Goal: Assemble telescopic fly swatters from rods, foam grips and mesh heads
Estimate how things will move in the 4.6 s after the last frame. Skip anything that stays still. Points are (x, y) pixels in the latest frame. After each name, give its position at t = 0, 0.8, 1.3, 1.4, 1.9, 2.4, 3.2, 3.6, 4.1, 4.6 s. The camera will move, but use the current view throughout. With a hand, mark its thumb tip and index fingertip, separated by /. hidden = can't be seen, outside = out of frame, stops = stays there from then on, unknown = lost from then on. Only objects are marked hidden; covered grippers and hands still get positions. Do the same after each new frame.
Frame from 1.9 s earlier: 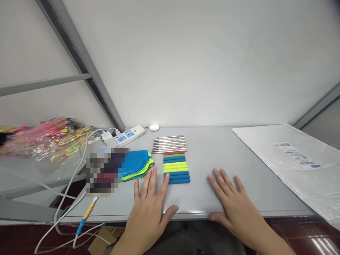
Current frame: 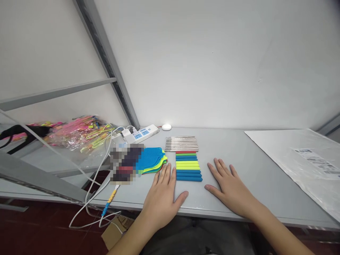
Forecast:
right hand: (206, 186)/(208, 164) (190, 188)/(202, 161) unknown

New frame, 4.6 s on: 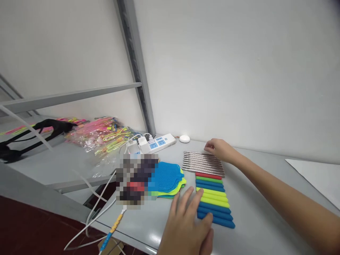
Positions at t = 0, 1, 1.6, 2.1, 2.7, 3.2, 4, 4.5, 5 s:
telescopic metal rod: (201, 153) (220, 141) (284, 162) (294, 170) (272, 171) (284, 172) (278, 175) (275, 172) (311, 175)
blue foam grip: (219, 222) (217, 236) (277, 226) (266, 175) (278, 228) (265, 205) (263, 205) (262, 201) (276, 206)
left hand: (206, 229)/(212, 217) (213, 244)/(207, 235) (267, 214)/(260, 217) (282, 154)/(283, 170) (298, 234)/(297, 249) (278, 208)/(278, 219) (280, 203)/(277, 215) (276, 203)/(275, 215) (289, 223)/(281, 201)
right hand: (205, 147)/(205, 151) (220, 145)/(221, 144) (276, 163)/(278, 177) (300, 154)/(291, 165) (278, 158)/(268, 166) (289, 157)/(283, 170) (282, 156)/(278, 170) (276, 160)/(271, 175) (313, 163)/(301, 179)

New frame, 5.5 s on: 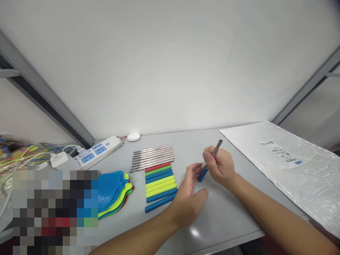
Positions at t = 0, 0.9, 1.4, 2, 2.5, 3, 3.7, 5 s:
telescopic metal rod: (214, 154) (214, 149) (218, 146) (216, 148) (227, 145) (217, 146) (215, 148) (187, 158)
blue foam grip: (203, 174) (211, 179) (210, 173) (209, 174) (211, 167) (206, 159) (203, 160) (199, 168)
left hand: (205, 190)/(203, 164) (219, 199)/(215, 178) (212, 185)/(209, 201) (211, 186)/(208, 200) (207, 177)/(204, 189) (217, 195)/(213, 203) (217, 201)/(214, 205) (221, 221)/(209, 219)
right hand: (205, 154)/(210, 165) (211, 138)/(212, 140) (224, 128)/(218, 140) (218, 136)/(215, 149) (233, 132)/(226, 145) (218, 139)/(214, 150) (213, 144)/(210, 153) (189, 165)/(184, 157)

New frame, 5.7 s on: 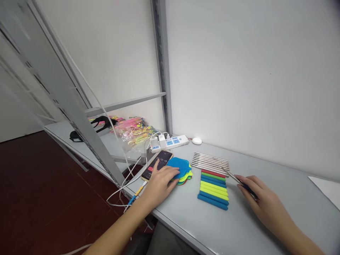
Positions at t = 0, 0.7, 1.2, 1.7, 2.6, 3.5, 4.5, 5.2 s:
telescopic metal rod: (235, 179) (244, 173) (258, 179) (246, 175) (243, 176) (249, 178) (257, 170) (247, 175)
blue foam grip: (250, 191) (260, 190) (270, 191) (266, 189) (263, 189) hidden (273, 183) (263, 188)
blue mesh swatter head: (178, 167) (214, 157) (213, 179) (211, 163) (208, 163) (215, 165) (227, 149) (218, 150)
left hand: (178, 179)/(182, 175) (214, 136)/(214, 140) (222, 164)/(230, 162) (220, 148)/(218, 145) (221, 151)/(219, 147) (231, 152)/(226, 152) (207, 132)/(225, 137) (241, 159)/(253, 167)
right hand: (241, 188)/(235, 178) (250, 183)/(242, 173) (258, 183)/(250, 177) (254, 183)/(246, 175) (252, 182)/(244, 173) (256, 182)/(251, 178) (261, 174)/(256, 176) (251, 179)/(250, 188)

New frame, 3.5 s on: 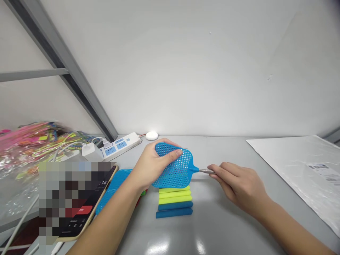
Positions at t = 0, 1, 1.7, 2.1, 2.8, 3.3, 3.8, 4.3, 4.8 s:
telescopic metal rod: (208, 171) (214, 160) (206, 170) (205, 174) (204, 174) (200, 169) (201, 172) (203, 173) (206, 174)
blue foam grip: hidden (229, 170) (222, 182) (226, 199) (233, 205) (226, 199) (221, 193) (223, 194) (226, 200)
blue mesh swatter head: (173, 166) (184, 142) (174, 146) (176, 145) (169, 137) (170, 139) (172, 142) (175, 140) (182, 140)
left hand: (183, 151)/(179, 150) (142, 134)/(173, 131) (196, 157)/(209, 161) (200, 159)/(210, 163) (185, 148)/(199, 160) (187, 150)/(207, 154) (192, 156)/(212, 162) (195, 158)/(211, 158) (189, 151)/(201, 154)
right hand: (215, 175)/(210, 171) (218, 164)/(214, 166) (210, 176)/(211, 185) (209, 177)/(206, 192) (209, 175)/(215, 196) (208, 175)/(208, 195) (207, 178)/(207, 195) (208, 177)/(209, 196) (209, 174)/(211, 193)

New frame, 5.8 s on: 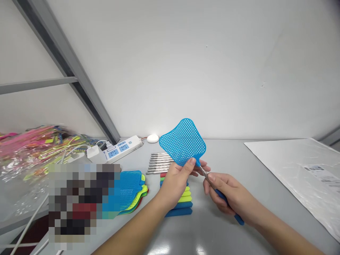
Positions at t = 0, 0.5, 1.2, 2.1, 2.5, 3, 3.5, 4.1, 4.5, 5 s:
telescopic metal rod: (206, 175) (208, 173) (210, 175) (198, 170) (179, 161) (191, 159) (178, 151) (159, 159) (151, 146) (168, 145)
blue foam grip: (227, 203) (223, 187) (226, 186) (217, 192) (218, 190) hidden hidden (228, 185) (229, 185) (245, 186)
blue mesh swatter head: (183, 142) (181, 144) (172, 145) (166, 133) (122, 117) (137, 133) (97, 116) (33, 126) (2, 85) (26, 82)
left hand: (194, 158)/(205, 164) (203, 165)/(208, 167) (203, 164)/(205, 164) (190, 156)/(196, 160) (146, 132)/(153, 136) (179, 150)/(188, 153) (154, 138)/(166, 141) (188, 159)/(206, 177) (160, 136)/(172, 160) (218, 153)/(221, 172)
right hand: (209, 173)/(208, 195) (207, 180)/(211, 191) (208, 179)/(213, 182) (208, 177)/(206, 188) (209, 184)/(211, 195) (217, 173)/(214, 179) (218, 171)/(216, 178) (213, 181)/(220, 193) (213, 179)/(224, 193) (230, 180)/(223, 175)

